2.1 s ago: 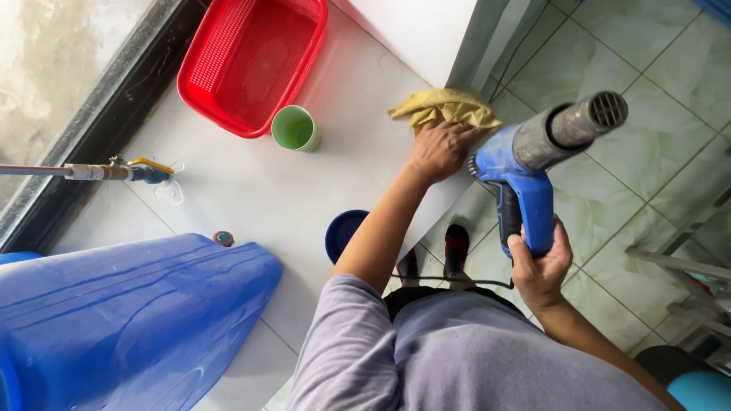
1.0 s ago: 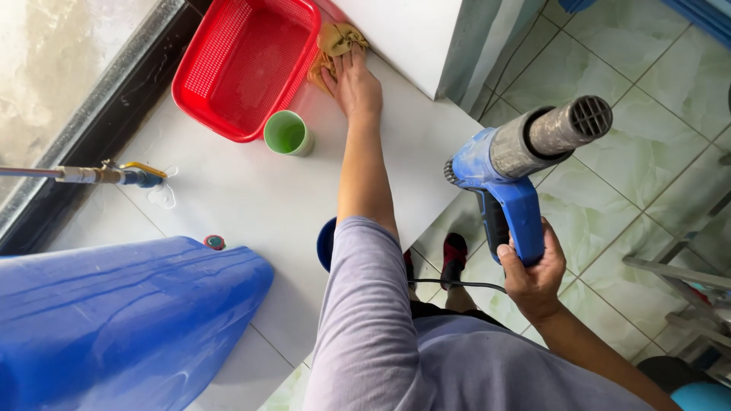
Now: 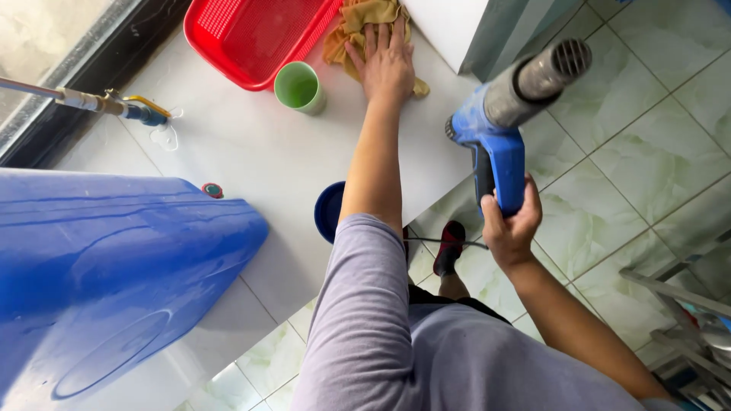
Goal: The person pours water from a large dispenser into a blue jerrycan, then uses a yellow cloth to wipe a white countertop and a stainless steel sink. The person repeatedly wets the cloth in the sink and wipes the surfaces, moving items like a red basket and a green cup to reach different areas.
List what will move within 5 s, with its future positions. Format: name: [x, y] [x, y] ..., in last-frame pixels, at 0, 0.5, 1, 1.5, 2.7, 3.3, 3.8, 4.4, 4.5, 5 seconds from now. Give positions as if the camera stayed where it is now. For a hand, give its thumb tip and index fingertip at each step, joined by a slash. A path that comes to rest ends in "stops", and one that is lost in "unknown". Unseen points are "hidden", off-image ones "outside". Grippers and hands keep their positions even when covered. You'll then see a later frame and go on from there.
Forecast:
yellow cloth: [365, 29] [363, 70] [356, 110] [346, 146] stops
blue heat gun: [498, 120] [488, 99] [496, 110] [461, 104] [417, 68] [421, 65] [441, 108] [479, 171] [481, 164] [467, 138]
red plastic basket: [260, 29] [260, 29] [260, 29] [260, 29] [260, 29] [211, 17] [323, 62] [476, 141] [493, 139] [483, 136]
left hand: [411, 48]/[398, 15] [394, 89]/[376, 79] [378, 127]/[351, 116] [360, 128]/[317, 108] [325, 100]/[298, 77] [214, 76]/[224, 75] [253, 117]/[252, 114] [393, 143]/[385, 137] [406, 132]/[399, 125] [396, 130]/[388, 122]
right hand: [489, 196]/[503, 182] [461, 169]/[480, 161] [480, 176]/[545, 133] [454, 133]/[491, 113] [414, 134]/[430, 145] [422, 141]/[436, 154] [437, 189]/[452, 199] [465, 224]/[476, 237] [468, 214]/[478, 227] [459, 169]/[470, 183]

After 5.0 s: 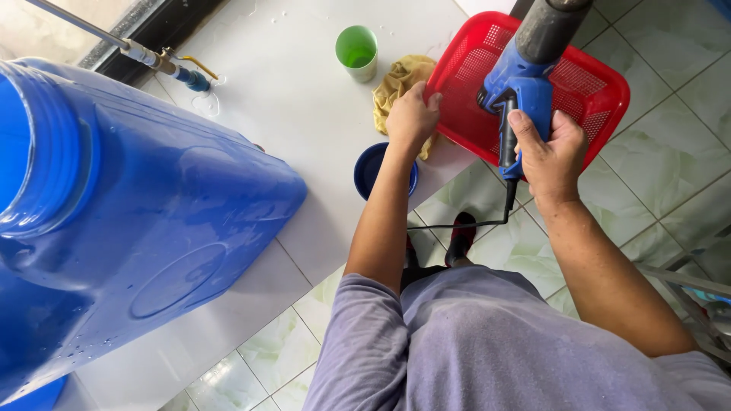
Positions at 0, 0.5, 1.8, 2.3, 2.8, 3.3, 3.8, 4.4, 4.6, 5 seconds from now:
yellow cloth: [399, 91] [399, 91] [399, 91] [399, 91] [399, 91] [399, 91] [397, 78] [382, 94] [371, 99] [364, 110]
blue heat gun: [525, 80] [507, 77] [507, 66] [499, 61] stops
red plastic basket: [528, 94] [517, 106] [509, 105] [498, 100] stops
dark blue round lid: [383, 172] [383, 172] [383, 172] [394, 173] [372, 171] [428, 122] [566, 164] [506, 112] stops
left hand: [439, 94]/[429, 89] [436, 90]/[423, 91] [425, 87]/[410, 91] [387, 131]/[377, 119] [340, 154]/[344, 161] [359, 123]/[353, 116] [412, 136]/[398, 94] [370, 120]/[365, 114] [357, 121]/[351, 113] [366, 126]/[353, 110]
right hand: [515, 113]/[523, 129] [506, 108]/[517, 117] [529, 113]/[525, 117] [485, 136]/[500, 119] [398, 182]/[394, 173] [444, 154]/[445, 146] [571, 205]/[566, 195] [538, 137]/[557, 126] [550, 129]/[563, 118] [408, 117]/[397, 100]

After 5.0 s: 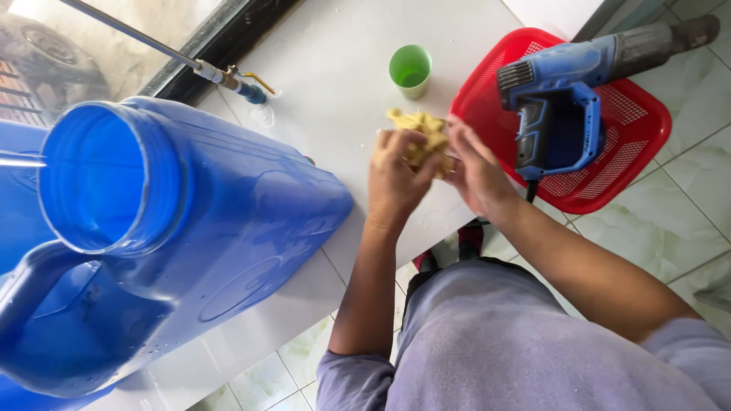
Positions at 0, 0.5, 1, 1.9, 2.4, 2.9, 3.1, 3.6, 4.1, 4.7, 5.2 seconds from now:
yellow cloth: [423, 137] [441, 127] [446, 38] [366, 61] [368, 100] [378, 103] [388, 100] [398, 93] [418, 116] [385, 170] outside
green plastic cup: [410, 71] [392, 62] [315, 110] [313, 121] [306, 135] [301, 125] [300, 115] [326, 105] [345, 128] [345, 128] hidden
left hand: [421, 149]/[409, 134] [415, 78]/[362, 49] [376, 116]/[320, 109] [372, 133]/[327, 125] [372, 160]/[334, 144] [322, 92]/[282, 116] [322, 102]/[280, 108] [343, 120]/[287, 123] [386, 152]/[336, 157] [378, 218]/[369, 200] outside/[220, 409]
right hand: [464, 141]/[453, 122] [404, 164]/[419, 122] [401, 14]/outside [350, 67]/[341, 66] [368, 128]/[361, 109] [370, 152]/[370, 114] [377, 135]/[380, 99] [389, 125]/[396, 88] [417, 166]/[425, 126] [384, 187]/[383, 157] [235, 400]/[224, 397]

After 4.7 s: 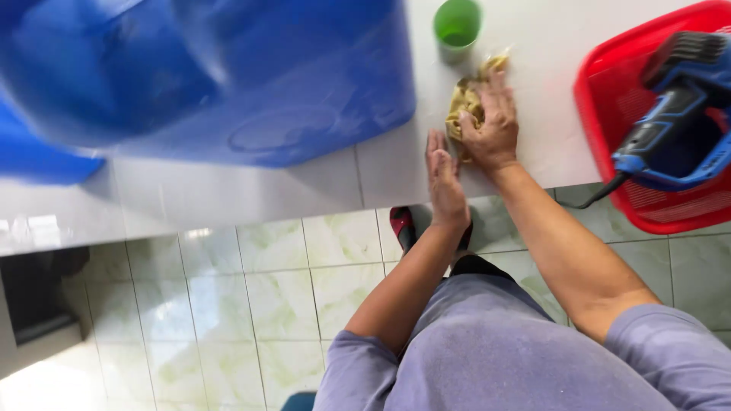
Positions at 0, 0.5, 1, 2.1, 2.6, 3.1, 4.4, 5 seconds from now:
yellow cloth: [472, 103] [209, 266] outside hidden hidden hidden outside [89, 379]
left hand: [440, 149]/[435, 129] [207, 269]/[198, 257] outside outside outside outside outside [90, 364]/[94, 363]
right hand: [457, 122]/[473, 89] [220, 255]/[208, 248] outside unknown

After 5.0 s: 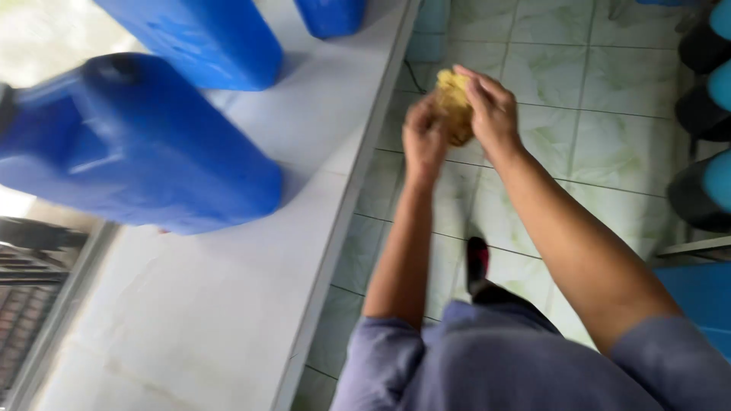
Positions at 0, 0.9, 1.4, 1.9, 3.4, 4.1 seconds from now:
yellow cloth: [455, 107] outside outside outside outside outside
left hand: [441, 118]/[439, 96] outside outside outside outside outside
right hand: [473, 90]/[461, 77] outside outside outside outside outside

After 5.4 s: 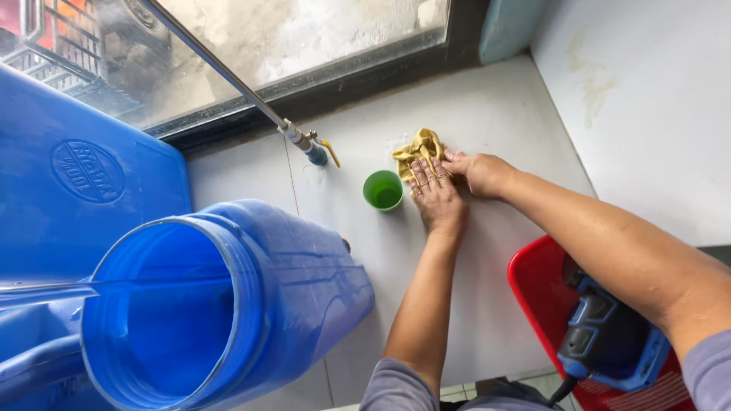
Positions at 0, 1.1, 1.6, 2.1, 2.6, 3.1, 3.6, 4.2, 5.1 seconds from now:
yellow cloth: [419, 154] [462, 166] [434, 295] [405, 319] [318, 392] outside outside outside hidden
left hand: [449, 182]/[431, 154] [463, 200]/[466, 168] [410, 333]/[407, 296] [399, 346]/[366, 327] [284, 398]/[300, 363] outside outside outside outside
right hand: [451, 166]/[439, 162] [487, 179]/[484, 165] [451, 320]/[450, 284] [422, 301]/[431, 265] [326, 385]/[317, 372] outside outside outside outside

